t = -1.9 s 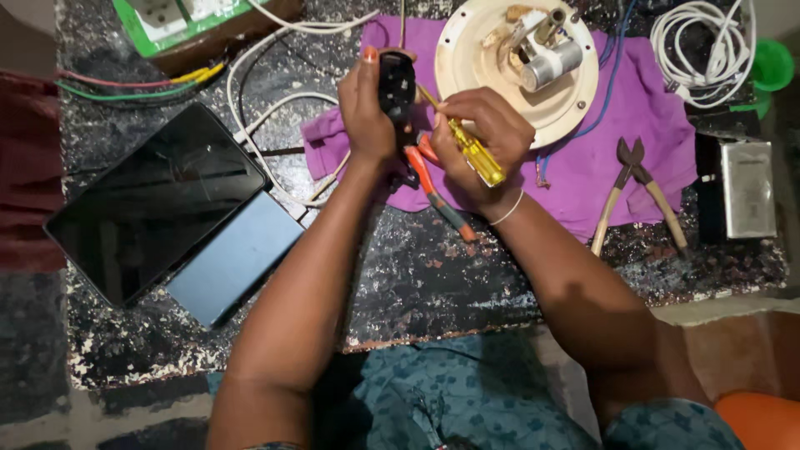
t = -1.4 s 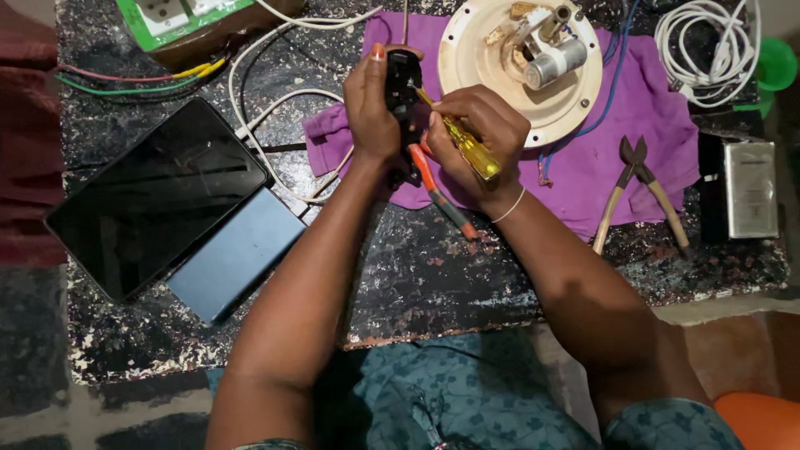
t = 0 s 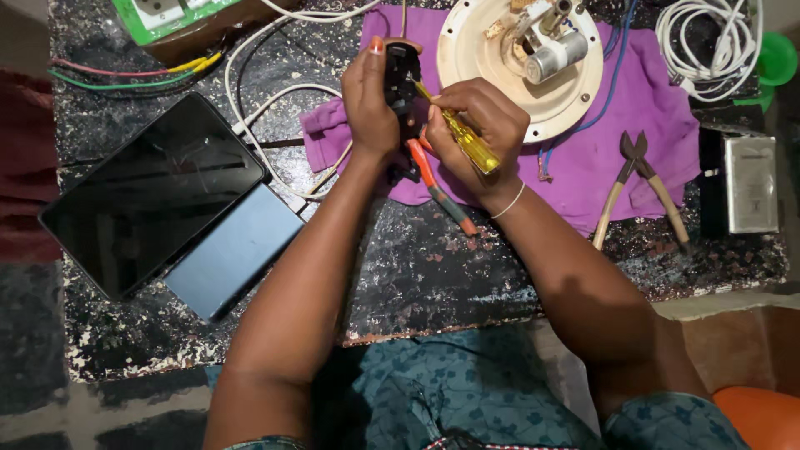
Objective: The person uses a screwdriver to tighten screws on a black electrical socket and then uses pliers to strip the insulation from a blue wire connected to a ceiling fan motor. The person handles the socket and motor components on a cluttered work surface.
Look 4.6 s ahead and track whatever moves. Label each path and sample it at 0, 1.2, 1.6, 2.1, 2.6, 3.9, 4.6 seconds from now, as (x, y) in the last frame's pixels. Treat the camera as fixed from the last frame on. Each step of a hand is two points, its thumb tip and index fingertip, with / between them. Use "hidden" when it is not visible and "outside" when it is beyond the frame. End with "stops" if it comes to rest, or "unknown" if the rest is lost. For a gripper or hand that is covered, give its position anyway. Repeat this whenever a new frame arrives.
black electrical socket: (400, 76) (407, 72) (406, 74) (409, 73) (409, 72) (403, 74) (427, 78)
yellow screwdriver: (464, 136) (470, 134) (471, 134) (477, 134) (478, 134) (467, 109) (490, 104)
left hand: (370, 45)/(413, 53) (377, 42)/(418, 45) (374, 43)/(418, 48) (380, 42)/(423, 49) (377, 42)/(420, 53) (372, 41)/(401, 12) (419, 97)/(424, 64)
right hand: (434, 110)/(440, 100) (437, 107)/(443, 101) (439, 108)/(446, 99) (441, 107)/(448, 97) (445, 107)/(452, 99) (417, 100)/(434, 77) (447, 80)/(470, 81)

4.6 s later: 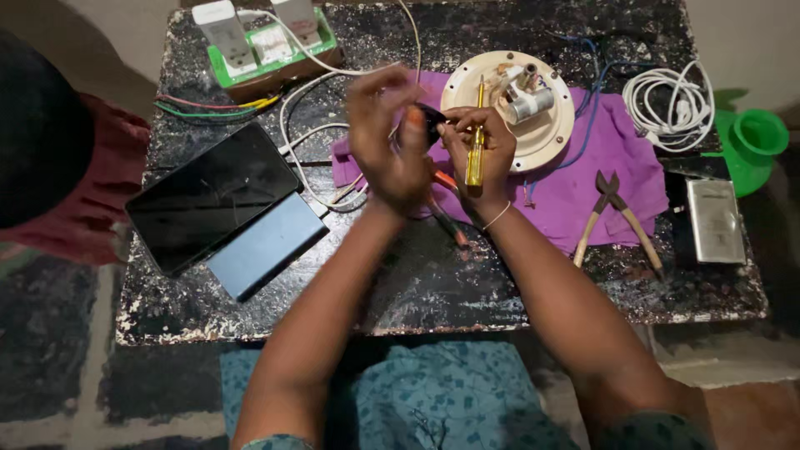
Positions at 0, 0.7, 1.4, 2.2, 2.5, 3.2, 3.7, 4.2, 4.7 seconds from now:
black electrical socket: (429, 124) (418, 135) (417, 134) (417, 129) (416, 126) (406, 124) stops
yellow screwdriver: (476, 144) (475, 144) (474, 146) (475, 148) (474, 149) (458, 152) stops
left hand: (412, 118)/(418, 101) (577, 410)/(588, 397) (587, 401)/(600, 373) (385, 106)/(393, 95) (433, 142)/(425, 106) (420, 137)/(413, 103) stops
right hand: (444, 126)/(460, 127) (443, 128)/(458, 126) (441, 127)/(455, 128) (442, 130)/(458, 130) (441, 127)/(458, 129) (439, 138)/(440, 135) stops

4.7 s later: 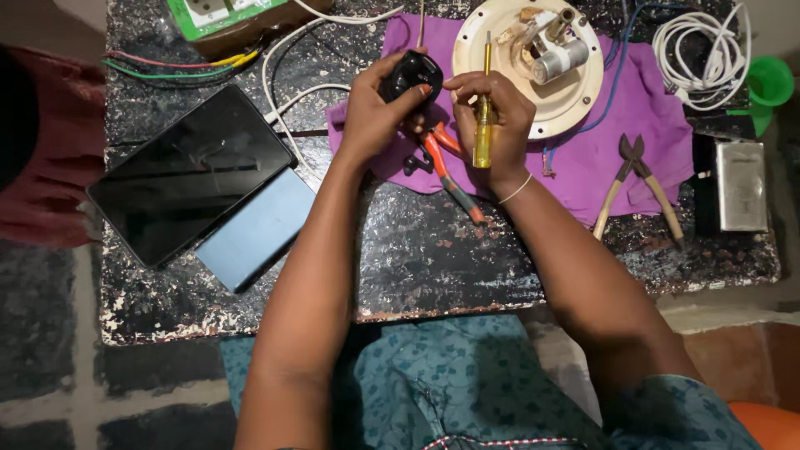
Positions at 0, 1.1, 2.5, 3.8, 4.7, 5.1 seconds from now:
yellow screwdriver: (482, 115) (495, 120) (484, 132) (481, 132) (487, 132) (488, 133)
right hand: (458, 96)/(464, 97) (464, 91)/(461, 85) (457, 115)/(463, 108) (455, 117)/(460, 107) (460, 114)/(463, 106) (462, 116)/(466, 108)

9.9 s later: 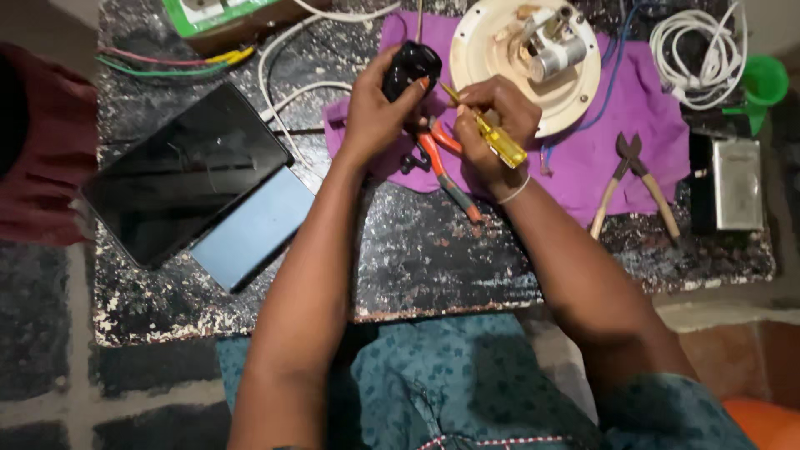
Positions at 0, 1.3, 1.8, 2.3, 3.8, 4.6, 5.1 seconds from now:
black electrical socket: (411, 70) (417, 73) (414, 68) (413, 68) (405, 65) (398, 46) (414, 43)
yellow screwdriver: (492, 134) (487, 125) (484, 123) (482, 125) (486, 130) (431, 121) (414, 152)
left hand: (426, 83)/(415, 48) (426, 90)/(420, 57) (428, 85)/(417, 51) (417, 89)/(411, 47) (417, 75)/(409, 50) (394, 44)/(395, 24) (409, 48)/(409, 22)
right hand: (465, 111)/(467, 101) (461, 101)/(467, 97) (458, 104)/(461, 99) (456, 102)/(460, 99) (460, 110)/(461, 103) (446, 96)/(445, 90) (448, 77)/(455, 62)

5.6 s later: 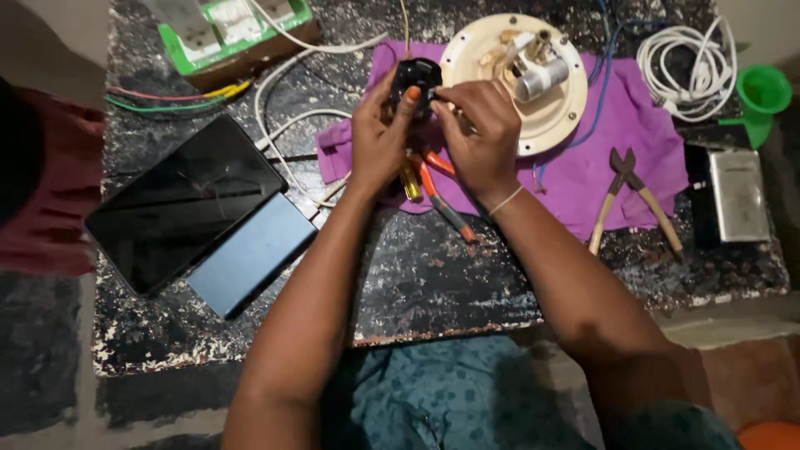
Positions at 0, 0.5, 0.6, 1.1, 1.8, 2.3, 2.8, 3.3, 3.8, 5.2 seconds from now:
left hand: (416, 94)/(409, 65) (426, 102)/(416, 71) (428, 103)/(417, 73) (428, 100)/(421, 74) (410, 88)/(415, 73) (432, 106)/(422, 80) (424, 101)/(422, 77) (412, 92)/(415, 79) (428, 106)/(423, 82) (420, 97)/(416, 78)
right hand: (437, 105)/(442, 95) (435, 110)/(441, 100) (436, 112)/(441, 99) (441, 110)/(442, 103) (454, 102)/(444, 87) (443, 116)/(441, 110) (446, 112)/(444, 107) (447, 106)/(440, 96) (443, 116)/(440, 109) (435, 116)/(442, 110)

